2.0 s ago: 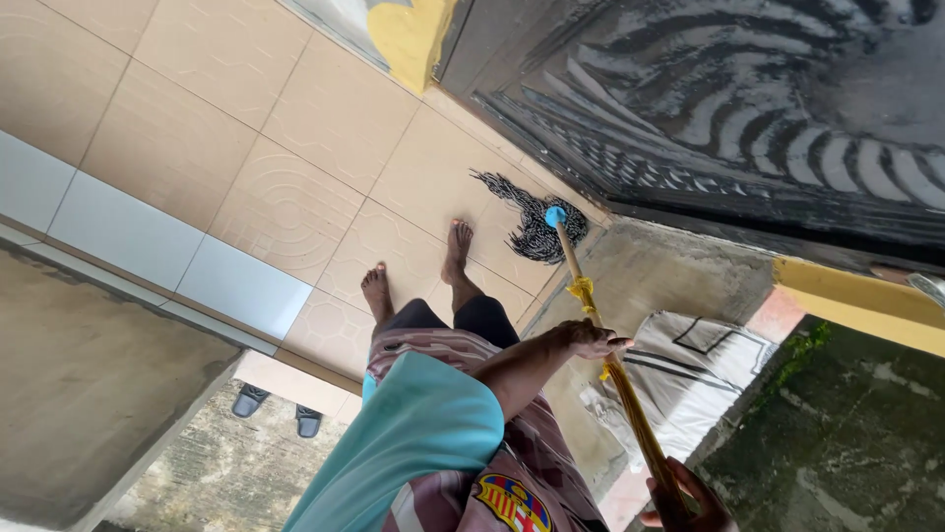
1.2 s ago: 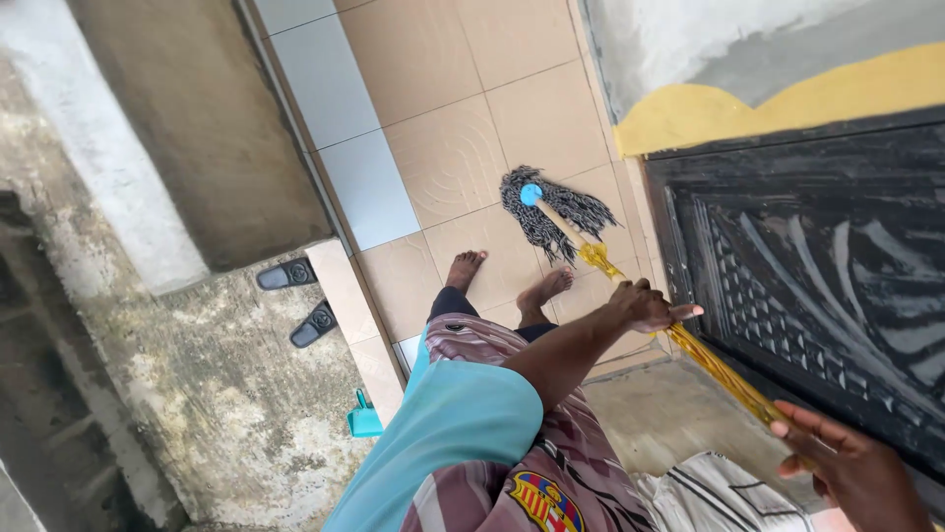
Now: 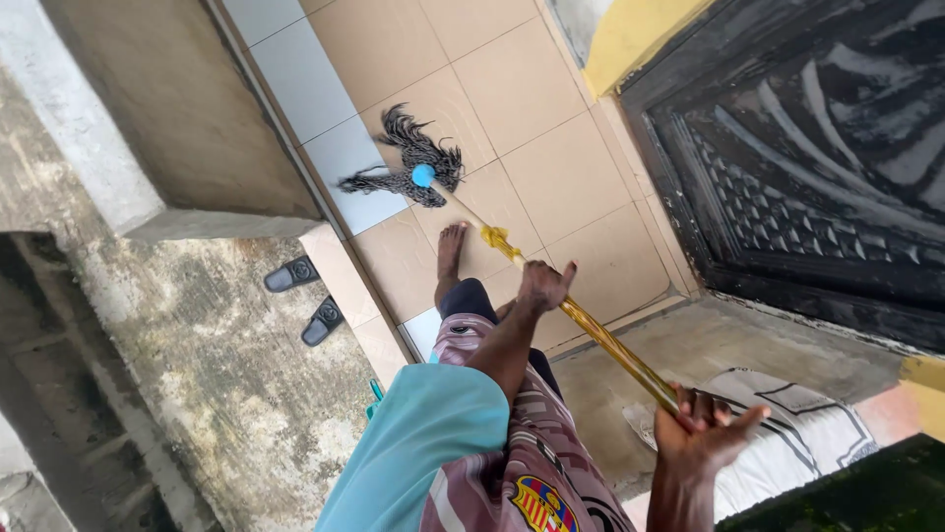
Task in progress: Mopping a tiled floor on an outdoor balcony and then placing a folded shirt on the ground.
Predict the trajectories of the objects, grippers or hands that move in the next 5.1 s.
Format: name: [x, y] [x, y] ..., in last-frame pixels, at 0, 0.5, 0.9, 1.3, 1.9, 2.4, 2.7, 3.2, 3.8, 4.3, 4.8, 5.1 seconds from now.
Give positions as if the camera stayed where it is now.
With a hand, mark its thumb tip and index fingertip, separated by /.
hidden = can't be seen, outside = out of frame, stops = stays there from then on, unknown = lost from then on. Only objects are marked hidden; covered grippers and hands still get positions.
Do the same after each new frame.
string mop with yellow-wrapped handle: [496, 239] [605, 322] [502, 266] [353, 193] [514, 325] [593, 414] [560, 381] [448, 238] [358, 178] [451, 250] [525, 349] [549, 293]
left hand: [572, 276]/[565, 273] [657, 388]/[671, 380] [584, 338]/[576, 340] [423, 249]/[421, 242] [562, 386]/[566, 374] [603, 471]/[585, 469] [566, 460]/[590, 449] [495, 285]/[502, 274] [445, 179]/[443, 168] [496, 184]/[491, 187] [524, 263]/[530, 268] [548, 198]/[556, 198]
right hand: [776, 415]/[723, 428] outside [736, 517]/[707, 511] [496, 294]/[476, 316] outside outside outside [607, 392]/[575, 415] [521, 138]/[525, 180] [556, 50]/[590, 71] [592, 187]/[628, 194] [687, 114]/[744, 127]

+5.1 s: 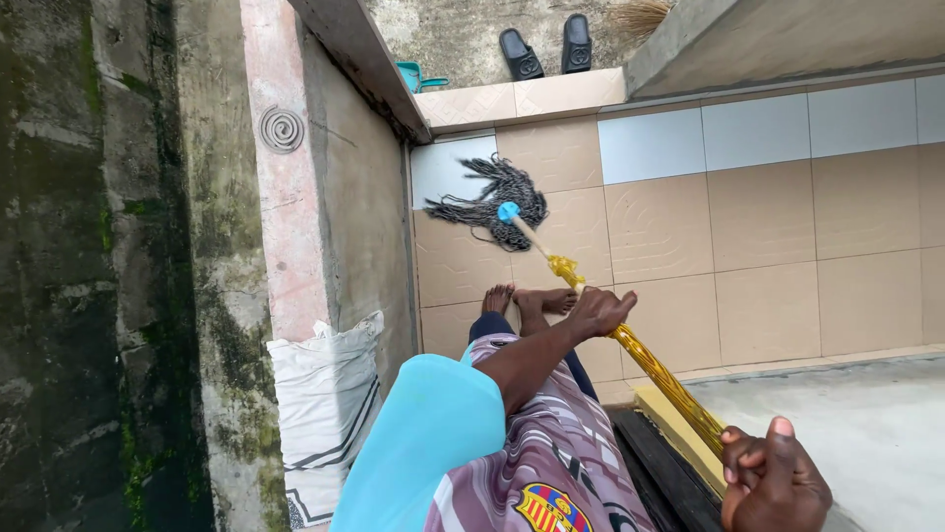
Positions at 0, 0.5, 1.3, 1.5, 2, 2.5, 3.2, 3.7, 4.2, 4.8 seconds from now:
string mop with yellow-wrapped handle: [564, 269] [583, 282] [494, 360] [489, 393] [466, 366] [482, 241] [674, 224] [607, 228] [572, 193] [797, 170]
left hand: [635, 301]/[623, 310] [666, 293]/[647, 331] [539, 299]/[538, 299] [520, 327]/[522, 315] [496, 317]/[490, 334] [530, 239]/[510, 241] [690, 278]/[697, 279] [650, 261]/[612, 251] [607, 224]/[603, 236] [769, 239]/[767, 235]
right hand: [788, 429]/[753, 471] [838, 407]/[806, 452] [663, 293]/[688, 326] [629, 299]/[654, 326] [585, 279]/[600, 313] [703, 253]/[698, 293] [787, 326]/[771, 356] [906, 351]/[862, 381] [849, 269]/[808, 286] outside

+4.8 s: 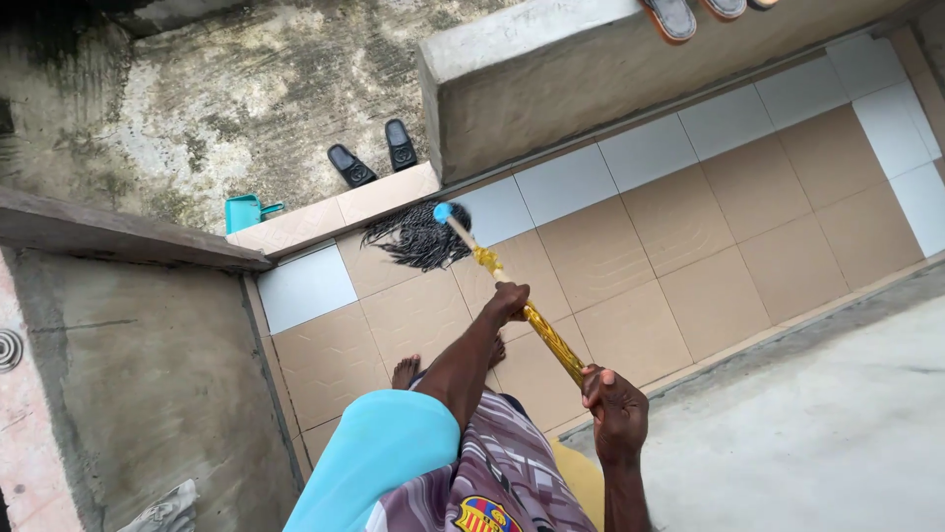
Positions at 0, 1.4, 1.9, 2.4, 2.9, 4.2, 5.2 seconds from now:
string mop with yellow-wrapped handle: [487, 260] [490, 180] [560, 153] [775, 75] [757, 92] [700, 97] [580, 154]
left hand: [531, 304]/[529, 301] [514, 219]/[518, 231] [568, 222]/[567, 207] [741, 167]/[732, 168] [739, 163]/[730, 172] [707, 158]/[707, 169] [607, 190]/[603, 198]
right hand: [613, 373]/[592, 402] [691, 154]/[674, 185] [771, 138]/[758, 164] outside outside outside [844, 92]/[821, 118]

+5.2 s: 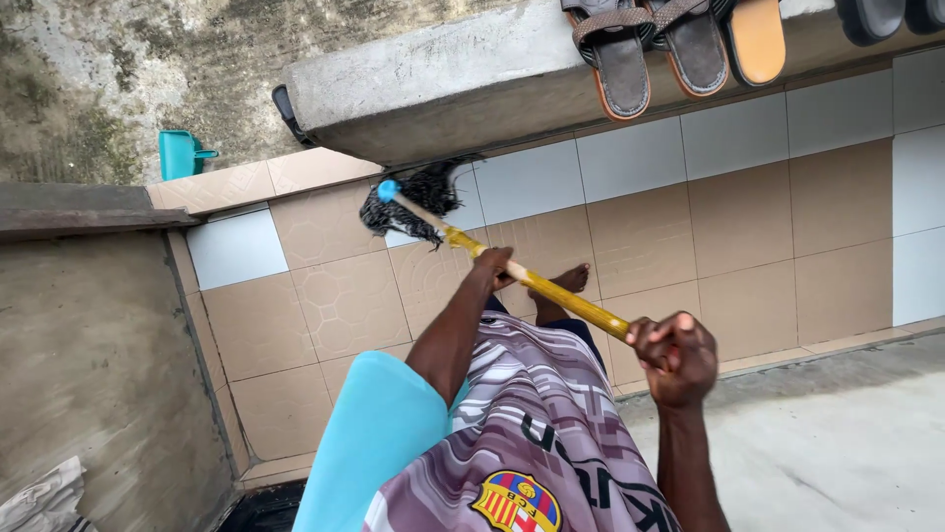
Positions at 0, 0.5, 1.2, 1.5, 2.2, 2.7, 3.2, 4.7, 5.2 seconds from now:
string mop with yellow-wrapped handle: [458, 238] [455, 266] [826, 230] [888, 262] [708, 265] [456, 323] [374, 427] [741, 351] [744, 311]
left hand: [515, 249]/[512, 253] [505, 284]/[504, 285] [793, 262]/[782, 268] [891, 301]/[851, 310] [795, 274]/[758, 307] [532, 293]/[533, 271] [447, 374]/[432, 363] [705, 352]/[694, 349] [717, 326]/[689, 324]
right hand: [692, 321]/[659, 340] [677, 312]/[648, 336] outside outside outside [690, 319]/[682, 346] [530, 420]/[525, 427] outside [746, 491]/[755, 496]

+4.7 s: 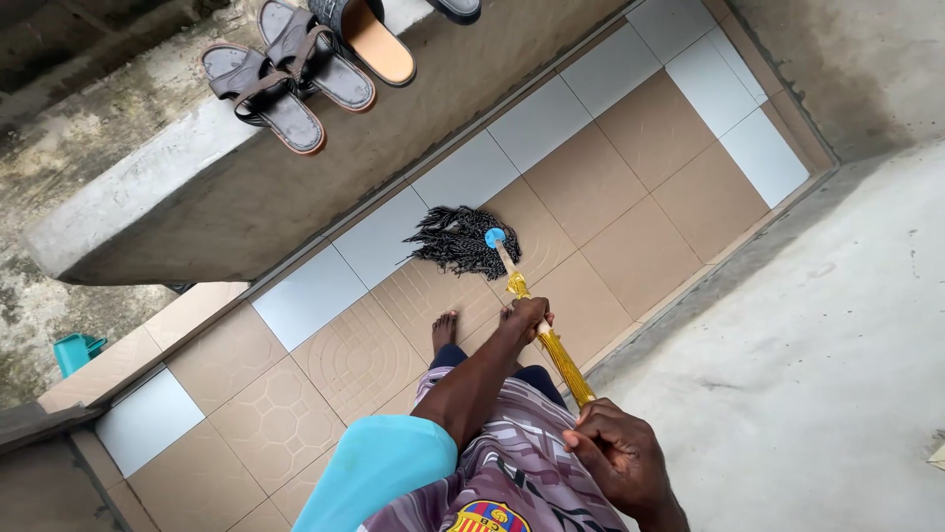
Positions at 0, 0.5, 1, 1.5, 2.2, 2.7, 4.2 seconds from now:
string mop with yellow-wrapped handle: [518, 284] [481, 248] [552, 136] [605, 67] [537, 120] [378, 272] [260, 524]
left hand: [546, 303]/[543, 306] [520, 275]/[509, 285] [567, 198]/[542, 197] [552, 144]/[542, 134] [641, 97]/[639, 90] [478, 199]/[477, 201] [316, 453]/[327, 456]
right hand: [568, 432]/[577, 442] [456, 393]/[474, 395] [540, 238]/[558, 254] [612, 104]/[613, 125] outside/[709, 33] [515, 110]/[522, 125] outside

